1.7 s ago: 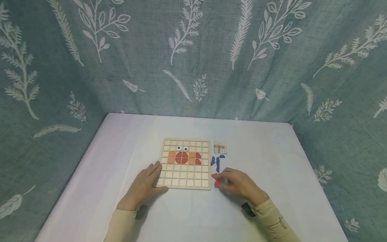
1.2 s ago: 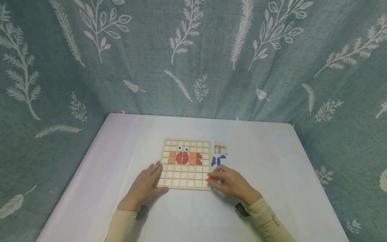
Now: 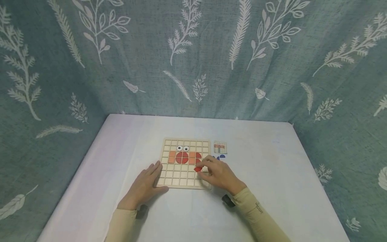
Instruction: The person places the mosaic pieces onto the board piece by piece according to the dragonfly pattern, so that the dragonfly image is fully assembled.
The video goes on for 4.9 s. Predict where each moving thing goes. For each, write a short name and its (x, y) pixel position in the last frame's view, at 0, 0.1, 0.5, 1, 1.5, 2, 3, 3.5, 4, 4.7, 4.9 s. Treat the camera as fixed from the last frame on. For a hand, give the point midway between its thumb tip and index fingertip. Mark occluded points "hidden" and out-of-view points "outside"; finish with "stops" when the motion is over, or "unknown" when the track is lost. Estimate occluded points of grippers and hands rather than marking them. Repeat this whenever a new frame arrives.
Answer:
red quarter-circle mosaic piece: (198, 169) (197, 166) (191, 157) (178, 154) (171, 150) (168, 151) (165, 154) stops
right hand: (192, 170) (192, 167) (185, 157) (173, 155) (166, 151) (164, 152) (161, 153) (161, 154) (161, 154) (171, 156) (178, 156)

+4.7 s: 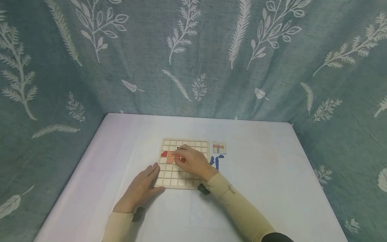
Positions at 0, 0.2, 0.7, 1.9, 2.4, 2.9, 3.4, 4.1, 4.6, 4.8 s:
red quarter-circle mosaic piece: hidden hidden (214, 176) (214, 182) (213, 182) (214, 182) (214, 182) (214, 178) (206, 170) (201, 164)
right hand: (170, 156) (176, 157) (197, 156) (210, 180) (208, 179) (208, 180) (209, 181) (209, 177) (201, 170) (196, 165)

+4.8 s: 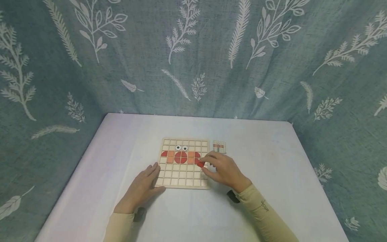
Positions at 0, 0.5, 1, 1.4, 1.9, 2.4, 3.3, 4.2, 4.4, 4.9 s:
red quarter-circle mosaic piece: (201, 164) (187, 153) (175, 152) (168, 153) (164, 158) stops
right hand: (197, 164) (183, 154) (170, 153) (164, 153) (159, 158) (159, 159) (160, 161) (197, 168) (209, 169) (217, 170)

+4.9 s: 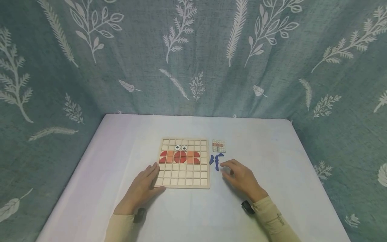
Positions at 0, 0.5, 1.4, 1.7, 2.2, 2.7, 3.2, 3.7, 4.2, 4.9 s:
blue semicircle mosaic piece: (217, 168) (217, 168) (217, 168) (217, 169) (218, 173) (217, 172) (208, 168) (196, 167) (180, 167) (176, 166)
right hand: (216, 169) (214, 168) (212, 168) (211, 170) (212, 174) (212, 172) (204, 169) (191, 167) (176, 167) (172, 168)

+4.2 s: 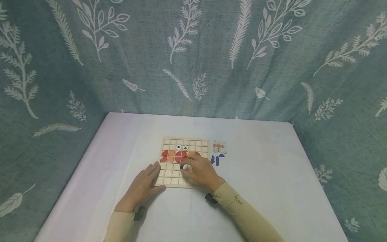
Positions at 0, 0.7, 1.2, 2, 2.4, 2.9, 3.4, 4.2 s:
right hand: (177, 166) (173, 167) (173, 167) (175, 168) (193, 162) (212, 162) (213, 166) (213, 169)

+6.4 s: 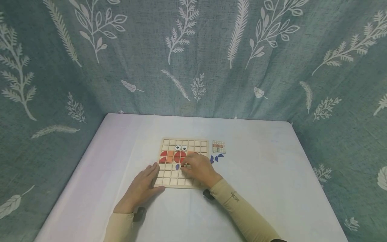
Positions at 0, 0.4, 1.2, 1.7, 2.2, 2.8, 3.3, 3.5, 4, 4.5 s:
right hand: (177, 167) (176, 168) (175, 167) (179, 167) (207, 158) (210, 159) (211, 160) (212, 160) (211, 159) (207, 158)

